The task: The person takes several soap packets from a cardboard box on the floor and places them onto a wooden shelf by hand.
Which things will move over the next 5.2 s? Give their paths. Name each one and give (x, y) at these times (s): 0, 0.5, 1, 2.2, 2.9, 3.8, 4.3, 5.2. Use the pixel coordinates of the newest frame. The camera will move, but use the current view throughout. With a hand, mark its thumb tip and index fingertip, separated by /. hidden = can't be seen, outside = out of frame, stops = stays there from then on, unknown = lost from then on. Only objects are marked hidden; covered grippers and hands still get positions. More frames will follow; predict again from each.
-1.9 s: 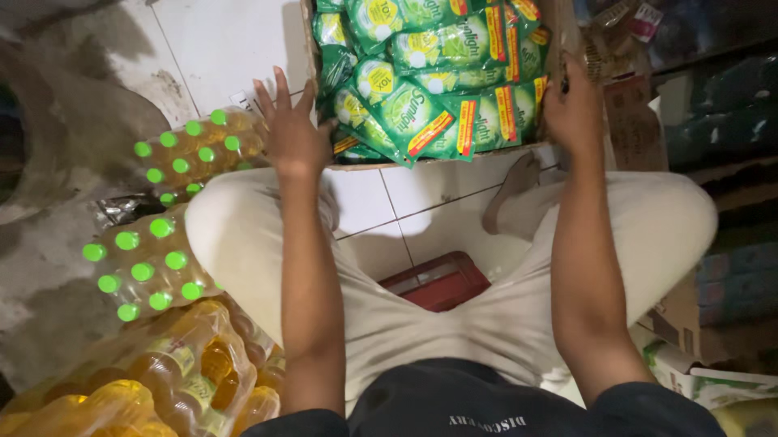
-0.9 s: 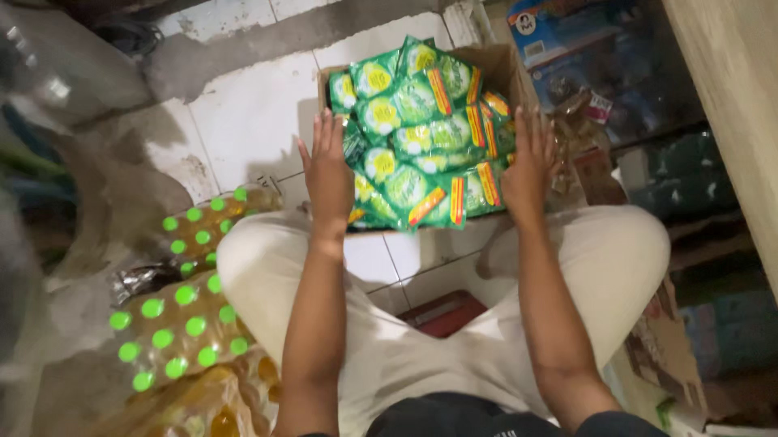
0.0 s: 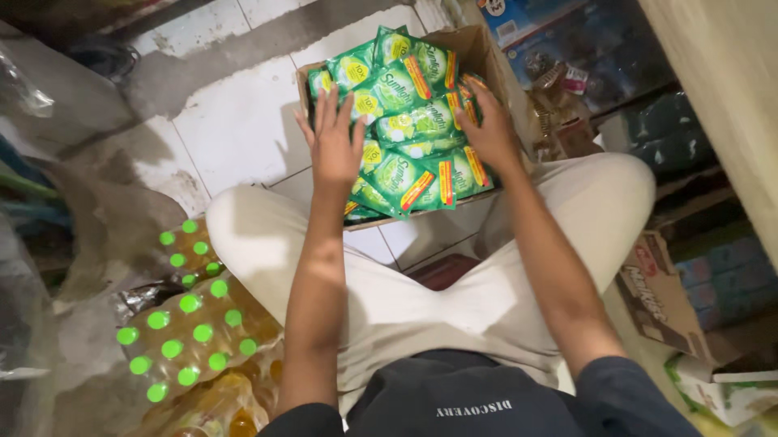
green Sunlight soap pouch: hidden hidden hidden hidden hidden (441, 173) (444, 150) (496, 95)
left hand: (364, 121)/(350, 98) (382, 129)/(371, 102) (393, 124)/(374, 108) (415, 105)/(420, 94) (380, 85)/(376, 82) (427, 124)/(432, 117) (404, 121)/(403, 91) (483, 56)/(453, 2)
right hand: (460, 114)/(473, 83) (451, 129)/(471, 107) (459, 141)/(471, 110) (452, 96)/(450, 84) (447, 177)/(461, 137) (455, 144)/(450, 133) (452, 108)/(462, 85) (508, 13)/outside

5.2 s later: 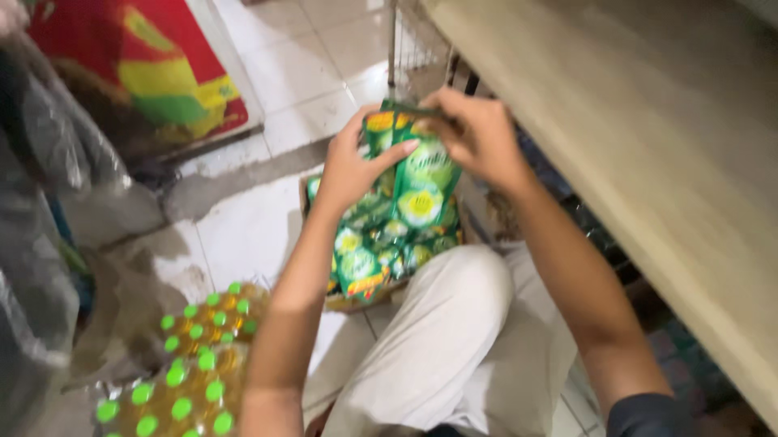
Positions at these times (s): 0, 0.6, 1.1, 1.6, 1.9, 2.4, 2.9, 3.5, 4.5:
green Sunlight soap pouch: (425, 174) (440, 178) (531, 195) (731, 278) (732, 294) (728, 335) (747, 322) outside outside
left hand: (411, 149)/(392, 118) (446, 93)/(438, 79) (581, 92)/(579, 85) outside outside outside outside outside outside
right hand: (424, 123)/(427, 109) (458, 99)/(496, 36) (520, 167)/(587, 121) (719, 270)/outside (738, 290)/outside outside (763, 307)/outside (763, 315)/outside outside

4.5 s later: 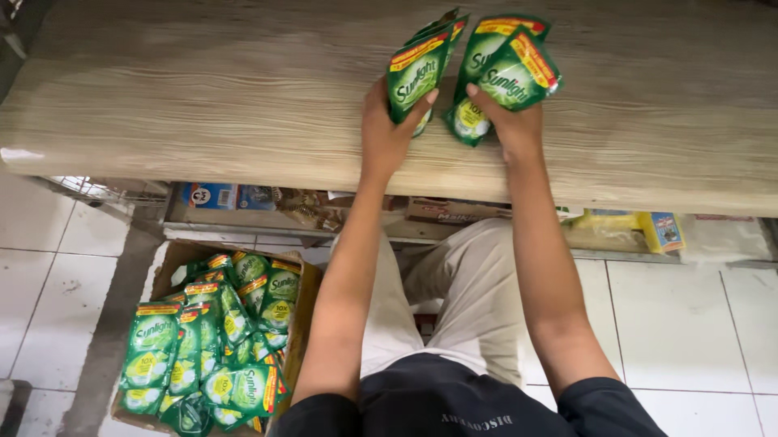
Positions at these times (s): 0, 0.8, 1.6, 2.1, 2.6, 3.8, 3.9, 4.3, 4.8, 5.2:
green Sunlight soap pouch: (417, 83) (407, 93) (415, 85) (424, 94) (427, 90) (83, 1) outside outside (54, 12) (54, 12)
green Sunlight soap pouch: (445, 34) (418, 42) (435, 36) (450, 43) (440, 76) stops
green Sunlight soap pouch: (435, 24) (419, 31) (432, 26) (427, 31) (405, 62) stops
green Sunlight soap pouch: (515, 78) (482, 99) (505, 89) stops
green Sunlight soap pouch: (486, 61) (465, 60) (499, 48) (512, 45) stops
left hand: (432, 96)/(406, 74) (432, 104)/(405, 82) (437, 98)/(410, 75) (446, 106)/(418, 74) (421, 107)/(370, 72) (100, 139)/(97, 116) (96, 138)/(89, 112) (95, 136)/(80, 105) (103, 134)/(91, 108) (142, 126)/(127, 105)
right hand: (471, 91)/(485, 70) (470, 92)/(474, 84) (470, 96)/(486, 79) (489, 82)/(558, 39) (474, 126)/(507, 105) (83, 52)/(101, 44) (64, 47)/(80, 39) (45, 44)/(58, 30) (179, 143)/(168, 100) (427, 117)/(429, 125)

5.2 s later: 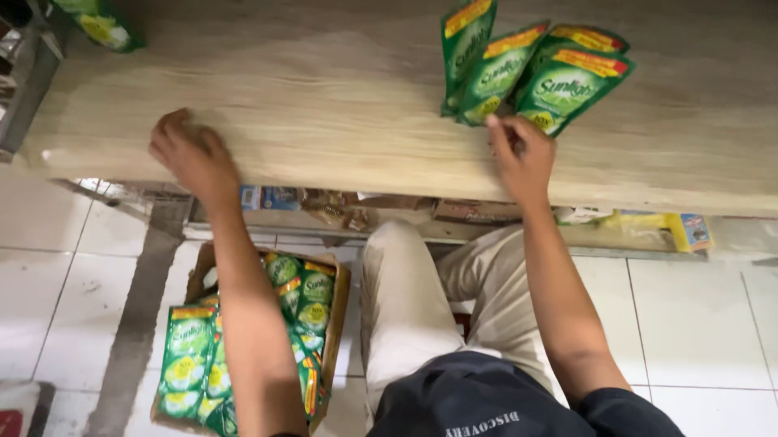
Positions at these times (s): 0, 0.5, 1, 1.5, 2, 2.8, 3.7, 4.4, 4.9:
green Sunlight soap pouch: (501, 75) (501, 75) (501, 75) (492, 67) (484, 60) (489, 81) (167, 57) (85, 9) (92, 5)
green Sunlight soap pouch: (464, 51) (464, 51) (464, 51) (458, 48) (456, 44) (456, 53) (58, 104) (35, 93) (65, 94)
left hand: (200, 133)/(186, 113) (262, 145)/(269, 123) (291, 134)/(289, 118) (501, 96)/(464, 43) (484, 92)/(462, 63) (475, 107)/(450, 66) (109, 126)/(54, 123) (102, 116)/(65, 118) (107, 122)/(84, 118)
right hand: (489, 118)/(489, 125) (476, 140)/(479, 128) (484, 137)/(488, 132) (493, 123)/(500, 138) (500, 117)/(500, 114) (491, 123)/(527, 88) (183, 95)/(185, 71) (120, 61)/(128, 44) (143, 95)/(123, 75)

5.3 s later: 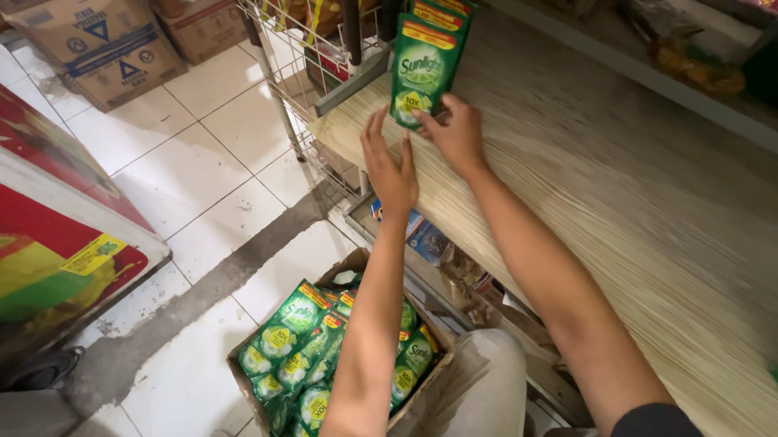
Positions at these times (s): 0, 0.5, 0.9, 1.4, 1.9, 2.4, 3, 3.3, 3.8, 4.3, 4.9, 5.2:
green Sunlight soap pouch: (422, 73) (421, 49) (417, 51) (417, 55) (430, 57) stops
green Sunlight soap pouch: outside outside outside outside outside outside outside (761, 350) (748, 335) (625, 250) (477, 134) (432, 87)
green Sunlight soap pouch: outside outside outside outside outside outside outside outside (670, 270) (482, 175) (394, 128) (375, 115)
left hand: (407, 132)/(383, 107) (400, 136)/(411, 116) (403, 142)/(416, 124) (399, 140)/(415, 125) (425, 149)/(415, 122) (550, 290)/(549, 256) (562, 292)/(555, 265) (706, 333)/(727, 285) (620, 282)/(614, 264) (458, 199)/(442, 176) (381, 129)/(377, 106) (369, 124)/(361, 102)
right hand: (414, 114)/(422, 110) (418, 97)/(431, 101) (417, 96)/(428, 92) (426, 101)/(434, 81) (468, 214)/(463, 201) outside (750, 377)/(762, 361) (731, 379)/(766, 354) (712, 367)/(731, 365) (596, 288)/(608, 285) (461, 171)/(475, 166) (425, 128)/(437, 118)

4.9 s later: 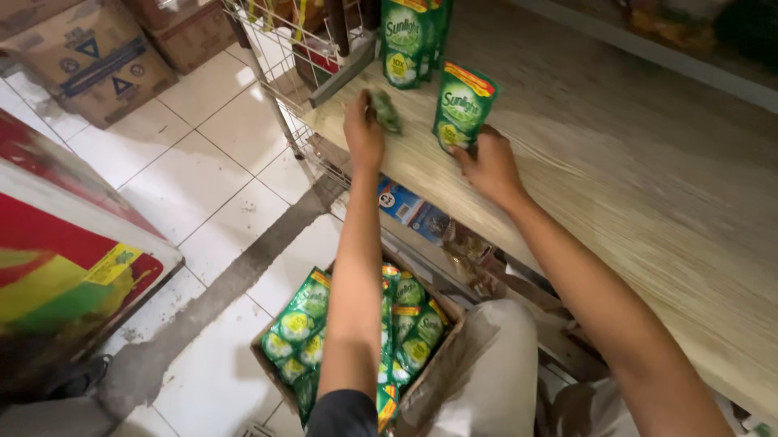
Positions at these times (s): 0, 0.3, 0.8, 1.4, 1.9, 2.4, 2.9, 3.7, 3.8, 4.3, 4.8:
green Sunlight soap pouch: (463, 108) (416, 67) (389, 36) (394, 28) (386, 25) (386, 32) (386, 32) (386, 32) (386, 32) hidden hidden
green Sunlight soap pouch: (384, 112) (364, 100) (366, 87) (370, 80) (372, 79) (373, 71) (370, 51) (371, 48) (372, 47) hidden hidden
left hand: (372, 114)/(366, 93) (359, 111)/(350, 89) (361, 103)/(356, 84) (359, 97)/(359, 84) (360, 97)/(359, 86) (366, 106)/(358, 83) (359, 103)/(356, 84) (364, 105)/(366, 83) (365, 106)/(367, 83) (374, 129)/(373, 122) (336, 325)/(335, 309)
right hand: (451, 147)/(465, 140) (414, 108)/(425, 98) (390, 84)/(404, 84) (396, 74)/(402, 80) (394, 76)/(399, 80) (378, 111)/(386, 96) (378, 88)/(391, 90) (388, 88)/(395, 91) (388, 89)/(398, 88) (397, 153)/(402, 130) (406, 224)/(406, 211)

